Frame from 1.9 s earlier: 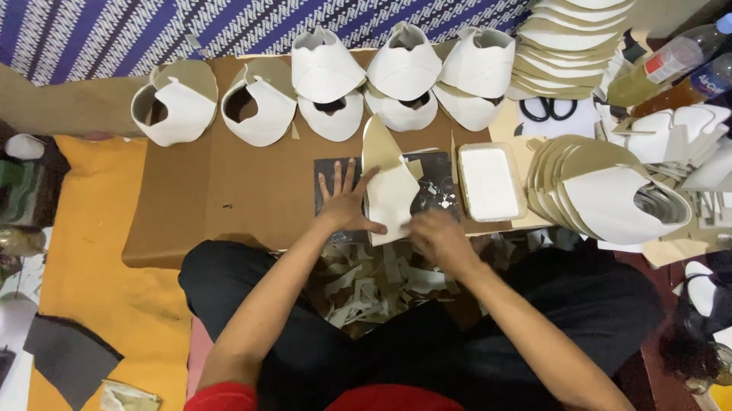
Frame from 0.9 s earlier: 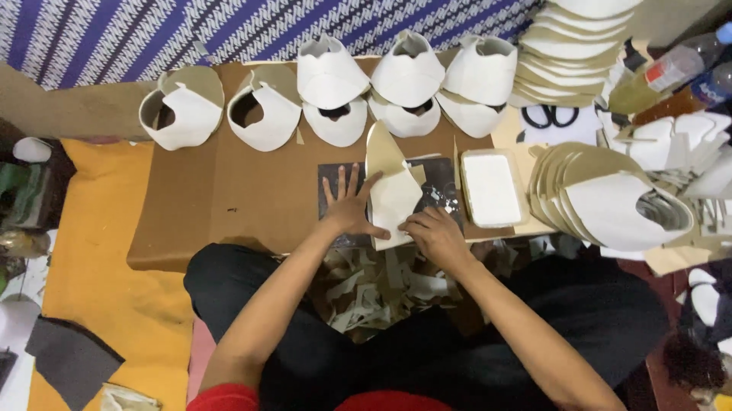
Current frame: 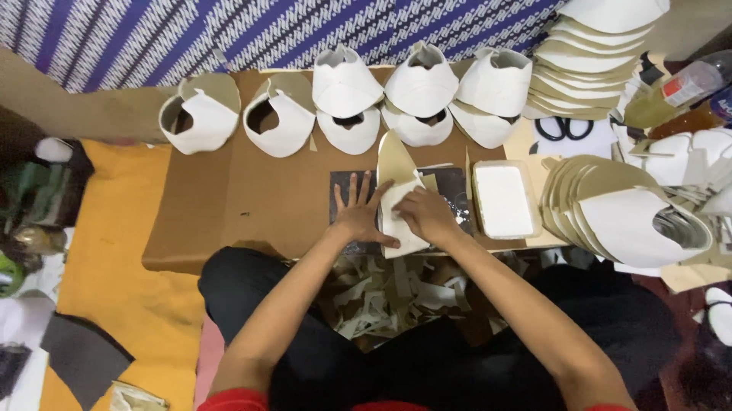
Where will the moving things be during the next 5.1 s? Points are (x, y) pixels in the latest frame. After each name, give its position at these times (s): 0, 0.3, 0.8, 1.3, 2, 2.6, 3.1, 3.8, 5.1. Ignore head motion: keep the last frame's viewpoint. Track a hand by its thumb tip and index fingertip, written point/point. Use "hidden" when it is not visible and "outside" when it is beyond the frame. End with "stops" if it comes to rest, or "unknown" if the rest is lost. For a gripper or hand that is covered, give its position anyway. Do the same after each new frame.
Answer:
small glue sponge: (397, 212) (388, 195) (403, 187) (417, 239) (422, 217) (389, 200) (387, 190) (427, 247) (436, 242)
right hand: (400, 213)/(398, 214) (392, 198)/(391, 200) (406, 187)/(404, 186) (421, 238)/(416, 236) (427, 219)/(421, 216) (389, 205)/(388, 200) (389, 193)/(388, 187) (429, 247)/(428, 250) (435, 245)/(436, 239)

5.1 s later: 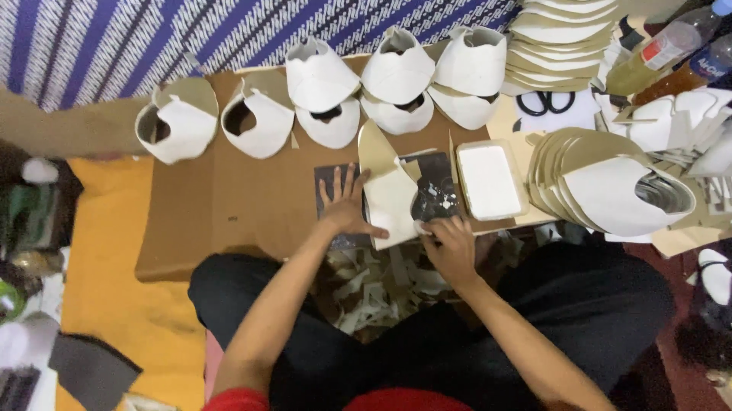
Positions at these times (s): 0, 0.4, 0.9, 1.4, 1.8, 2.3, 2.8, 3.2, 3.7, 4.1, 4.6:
small glue sponge: (422, 229) (400, 211) (386, 194) (403, 159) (415, 185) (411, 209) (402, 163) (367, 187) (407, 230) (407, 252) (410, 237)
right hand: (422, 233)/(422, 227) (402, 210)/(400, 208) (385, 195)/(384, 191) (405, 158)/(404, 156) (424, 185)/(414, 187) (413, 211)/(410, 207) (396, 164)/(405, 162) (371, 187)/(368, 186) (412, 225)/(407, 228) (414, 251)/(407, 252) (409, 238)/(409, 233)

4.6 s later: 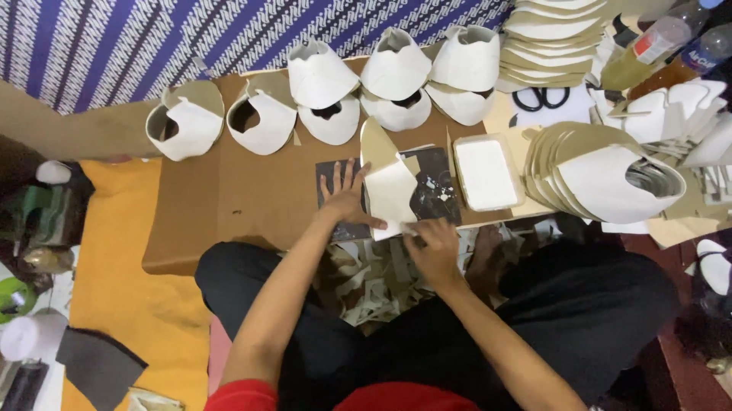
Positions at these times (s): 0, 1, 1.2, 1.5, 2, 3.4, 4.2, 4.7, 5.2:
white and tan shoe upper: (388, 179) (388, 180) (388, 180) (386, 180) (383, 182) (387, 181) (386, 179) (395, 163) (396, 164)
small glue sponge: (408, 231) (399, 223) (403, 206) (411, 183) (396, 168) (408, 201) (437, 210) (433, 204) (415, 213)
left hand: (386, 228)/(366, 164) (387, 230)/(367, 164) (386, 231)/(366, 165) (385, 231)/(365, 165) (387, 232)/(365, 167) (387, 231)/(366, 165) (404, 227)/(380, 214) (401, 189)/(385, 181) (405, 190)/(394, 182)
right hand: (407, 232)/(407, 227) (397, 223)/(396, 218) (400, 206)/(402, 202) (410, 183)/(412, 181) (397, 170)/(398, 166) (409, 205)/(409, 200) (439, 213)/(441, 206) (432, 204)/(437, 197) (417, 212)/(411, 208)

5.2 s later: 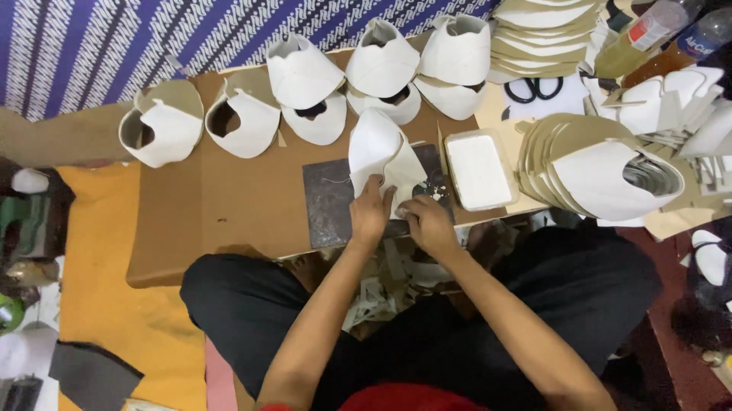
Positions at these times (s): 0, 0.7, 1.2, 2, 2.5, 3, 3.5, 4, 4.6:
white and tan shoe upper: (383, 161) (382, 162) (382, 161) (384, 163) (357, 178) (363, 202) (359, 197) (360, 198) (374, 206)
small glue sponge: (404, 212) (401, 221) (404, 215) (406, 202) (394, 226) (391, 196) (379, 200) (383, 200) (392, 213)
left hand: (393, 189)/(381, 180) (389, 188)/(377, 179) (390, 187)/(378, 179) (390, 185)/(378, 179) (350, 179)/(340, 154) (362, 174)/(345, 160) (354, 149)/(337, 128) (352, 140)/(348, 140) (364, 168)/(374, 155)
right hand: (406, 211)/(400, 206) (404, 220)/(398, 218) (404, 219)/(400, 215) (406, 209)/(402, 203) (399, 225)/(389, 217) (392, 199)/(391, 187) (379, 198)/(380, 192) (380, 200)/(385, 192) (391, 210)/(398, 207)

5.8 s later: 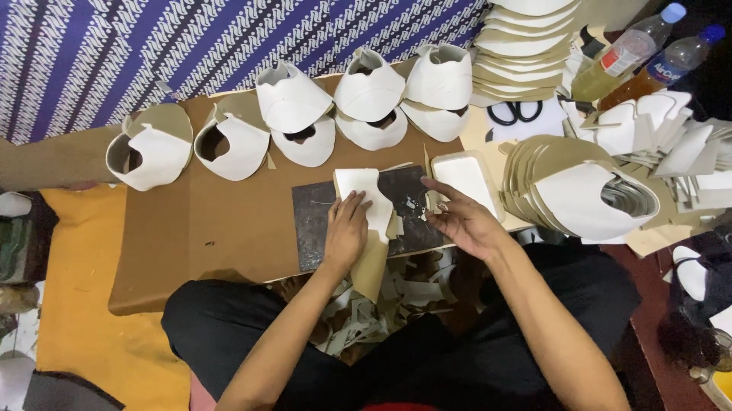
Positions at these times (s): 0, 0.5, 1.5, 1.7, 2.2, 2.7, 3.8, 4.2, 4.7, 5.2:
small glue sponge: (435, 203) (466, 179) (476, 147) (476, 170) (376, 185) (367, 180) (382, 215) (386, 224) (380, 240) (384, 203)
left hand: (364, 214)/(372, 203) (375, 215)/(369, 190) (389, 240)/(367, 182) (386, 239)/(363, 187) (381, 238)/(356, 197) (378, 240)/(353, 202) (375, 257)/(353, 203) stops
right hand: (441, 201)/(427, 178) (474, 186)/(470, 175) (483, 153)/(486, 147) (476, 176)/(484, 169) (379, 189)/(377, 181) (368, 180)/(367, 179) (382, 219)/(382, 211) (386, 225)/(387, 217) (388, 244)/(384, 234) (387, 206)/(383, 206)

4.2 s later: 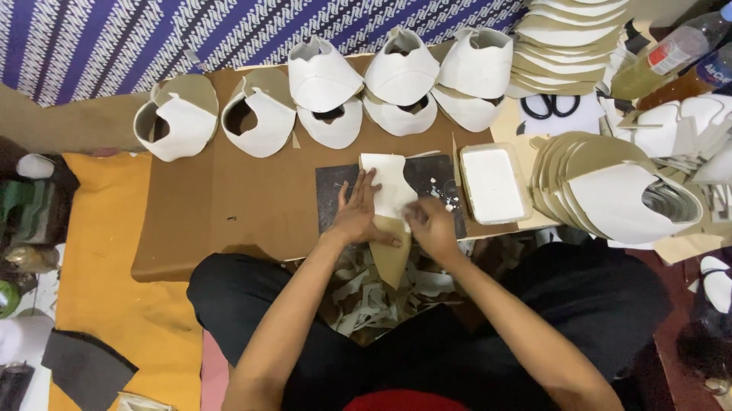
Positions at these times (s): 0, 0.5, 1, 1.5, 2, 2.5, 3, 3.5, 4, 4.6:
small glue sponge: (408, 212) (402, 229) (408, 191) (394, 165) (435, 173) (493, 175) (501, 213) (400, 190) (390, 169) (377, 211)
left hand: (398, 243)/(378, 186) (401, 243)/(377, 185) (398, 245)/(376, 187) (398, 246)/(376, 188) (390, 220)/(380, 183) (387, 233)/(371, 173) stops
right hand: (408, 214)/(409, 206) (409, 232)/(406, 223) (411, 194)/(407, 194) (394, 164)/(391, 162) (443, 180)/(441, 171) (495, 178)/(496, 173) (507, 220)/(509, 212) (400, 194)/(399, 187) (391, 172)/(392, 168) (384, 209)/(374, 208)

